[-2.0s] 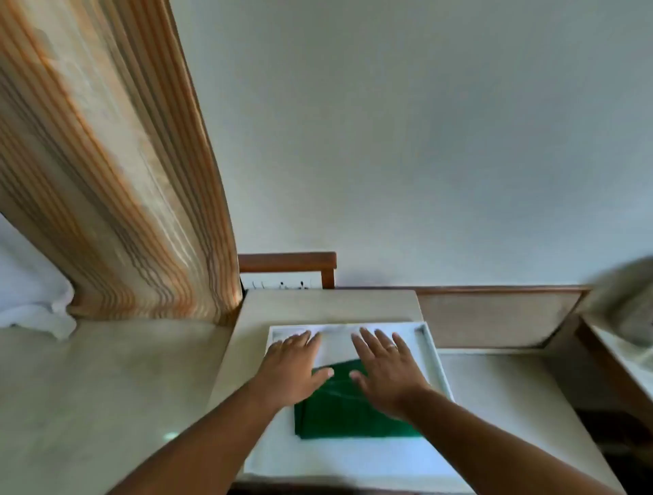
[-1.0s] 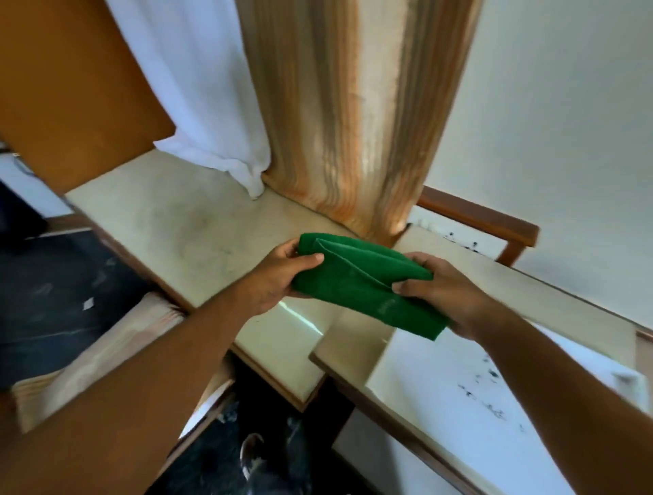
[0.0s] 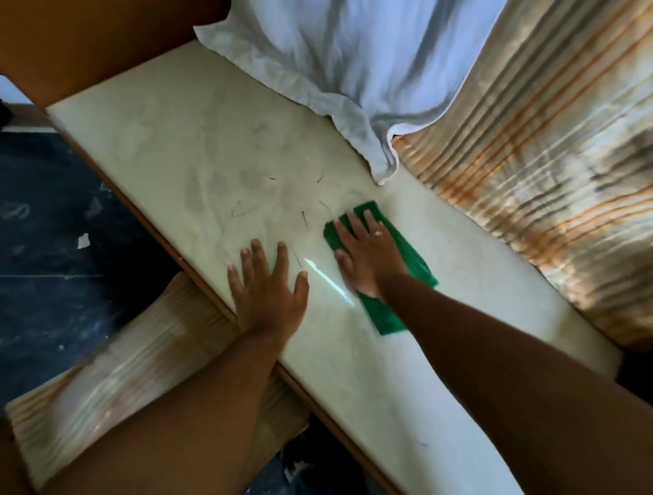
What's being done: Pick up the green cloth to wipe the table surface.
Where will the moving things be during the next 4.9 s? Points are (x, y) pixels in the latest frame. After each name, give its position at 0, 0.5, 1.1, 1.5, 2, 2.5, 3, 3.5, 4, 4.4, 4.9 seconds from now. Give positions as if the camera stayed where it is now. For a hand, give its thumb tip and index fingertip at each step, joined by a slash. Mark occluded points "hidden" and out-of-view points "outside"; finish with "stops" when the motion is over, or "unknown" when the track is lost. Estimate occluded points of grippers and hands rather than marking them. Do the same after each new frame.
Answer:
green cloth: (382, 267) (433, 316) (485, 350) (423, 445) (397, 396) (318, 256) (330, 194) (322, 192) (285, 188) (320, 288) (267, 263)
left hand: (301, 276)/(279, 248) (301, 276)/(278, 247) (301, 276)/(278, 246) (301, 276)/(278, 246) (301, 276)/(277, 246) (214, 192)/(193, 172) (215, 195)/(195, 171) (203, 180)/(186, 156) (196, 174)/(182, 152) stops
right hand: (338, 251)/(339, 221) (387, 312)/(378, 278) (440, 329)/(433, 296) (370, 438)/(361, 385) (352, 383)/(353, 337) (279, 240)/(282, 209) (300, 171)/(310, 148) (292, 171)/(301, 148) (252, 175)/(249, 152) (286, 301)/(273, 265) (229, 263)/(228, 227)

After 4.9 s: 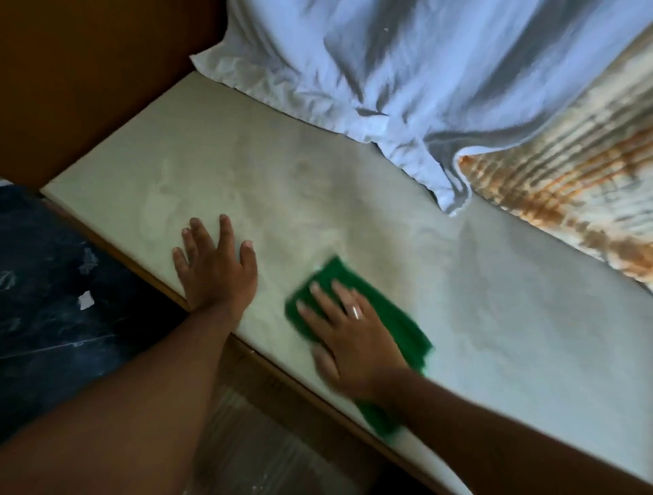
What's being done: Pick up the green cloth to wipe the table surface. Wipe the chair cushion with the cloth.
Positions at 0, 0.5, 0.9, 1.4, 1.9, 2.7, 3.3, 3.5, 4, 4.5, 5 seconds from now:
green cloth: (360, 342) (475, 435) (636, 375) (522, 451) (475, 457) (252, 459) (209, 476) outside outside (252, 448) (242, 397)
left hand: (245, 246)/(221, 221) (289, 261)/(257, 230) (410, 336)/(399, 292) (473, 412)/(422, 381) (414, 463)/(401, 443) (176, 472)/(151, 455) (155, 461)/(153, 441) (156, 461)/(153, 442) (152, 457)/(151, 443) (146, 460)/(146, 446) (202, 481)/(174, 459)
right hand: (315, 349)/(302, 304) (419, 423)/(411, 371) (592, 333)/(602, 303) (566, 472)/(569, 419) (532, 490)/(508, 447) (257, 477)/(234, 438) outside/(168, 484) outside outside (232, 459)/(213, 440) (227, 403)/(207, 388)

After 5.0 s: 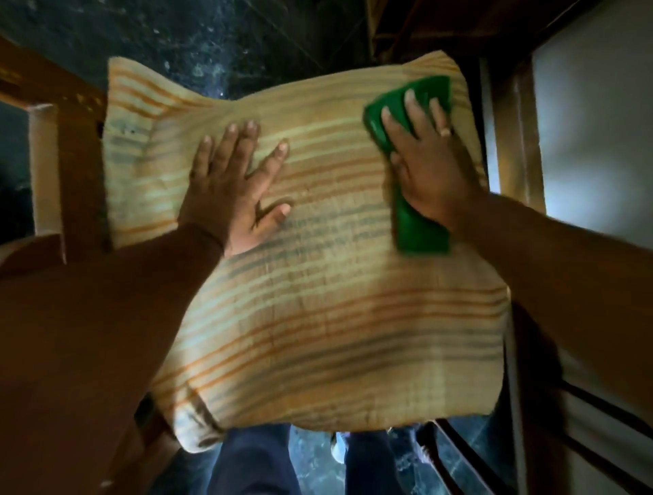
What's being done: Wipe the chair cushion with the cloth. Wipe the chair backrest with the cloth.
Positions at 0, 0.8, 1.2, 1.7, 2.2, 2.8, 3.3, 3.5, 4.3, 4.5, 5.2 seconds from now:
green cloth: (418, 165) (387, 150) (359, 352) (315, 273) (380, 160) (427, 146) (340, 384) (346, 377) hidden hidden hidden
left hand: (283, 204)/(279, 143) (280, 201)/(278, 145) (235, 280)/(189, 246) (234, 283)/(192, 245) (258, 142)/(257, 100) (260, 141)/(258, 97) (275, 186)/(259, 152) (321, 357)/(293, 314) unknown
right hand: (397, 152)/(393, 107) (359, 125)/(361, 83) (326, 361)/(303, 318) (284, 275)/(260, 240) (333, 145)/(342, 101) (414, 134)/(404, 90) (319, 398)/(316, 340) (350, 442)/(395, 385) unknown

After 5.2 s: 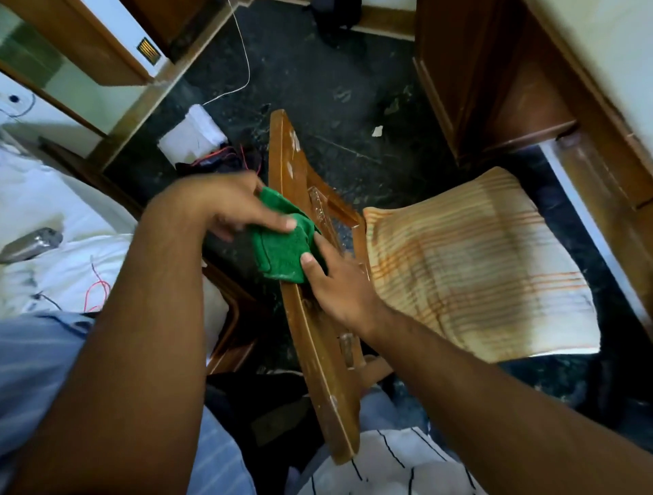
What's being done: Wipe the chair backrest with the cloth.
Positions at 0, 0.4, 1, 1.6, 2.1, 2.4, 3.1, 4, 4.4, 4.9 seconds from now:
green cloth: (284, 240) (291, 352) (299, 387) (300, 397) (268, 245) (269, 242) (291, 224) (352, 251) (321, 161) (329, 199)
left hand: (301, 222)/(271, 198) (325, 154)/(302, 114) (318, 151)/(301, 113) (312, 153)/(296, 112) (308, 95)/(301, 61) (317, 94)/(317, 79) (315, 95)/(323, 88) (315, 98)/(324, 92) stops
right hand: (304, 253)/(316, 228) (311, 373)/(316, 313) (310, 428)/(328, 351) (320, 434)/(333, 361) (278, 265)/(303, 226) (280, 253)/(300, 219) (300, 232)/(312, 205) (353, 260)/(361, 246) (310, 156)/(320, 171) (323, 193)/(322, 202)

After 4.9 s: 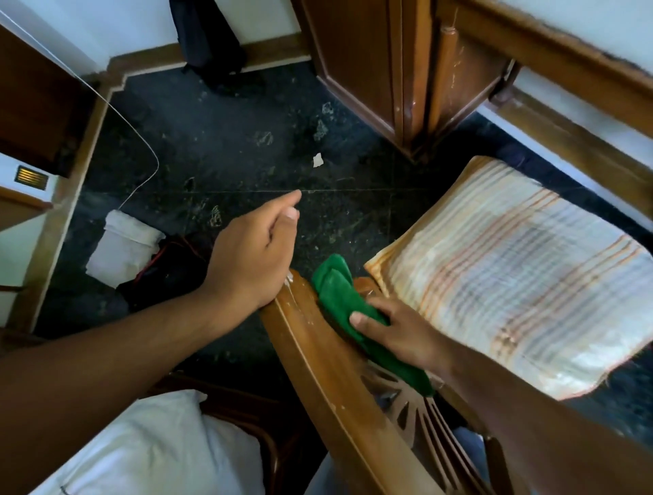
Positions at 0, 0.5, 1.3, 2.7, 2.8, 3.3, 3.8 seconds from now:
green cloth: (357, 316) (241, 350) (318, 355) (322, 360) (348, 423) (416, 476) outside
left hand: (287, 207)/(297, 187) (229, 194)/(251, 175) (348, 329)/(319, 310) (354, 364)/(351, 326) (391, 419)/(383, 377) (429, 474)/(390, 438) outside
right hand: (348, 316)/(348, 321) (261, 447)/(280, 329) (365, 434)/(396, 338) (485, 447)/(458, 363) (496, 473)/(443, 409) outside outside

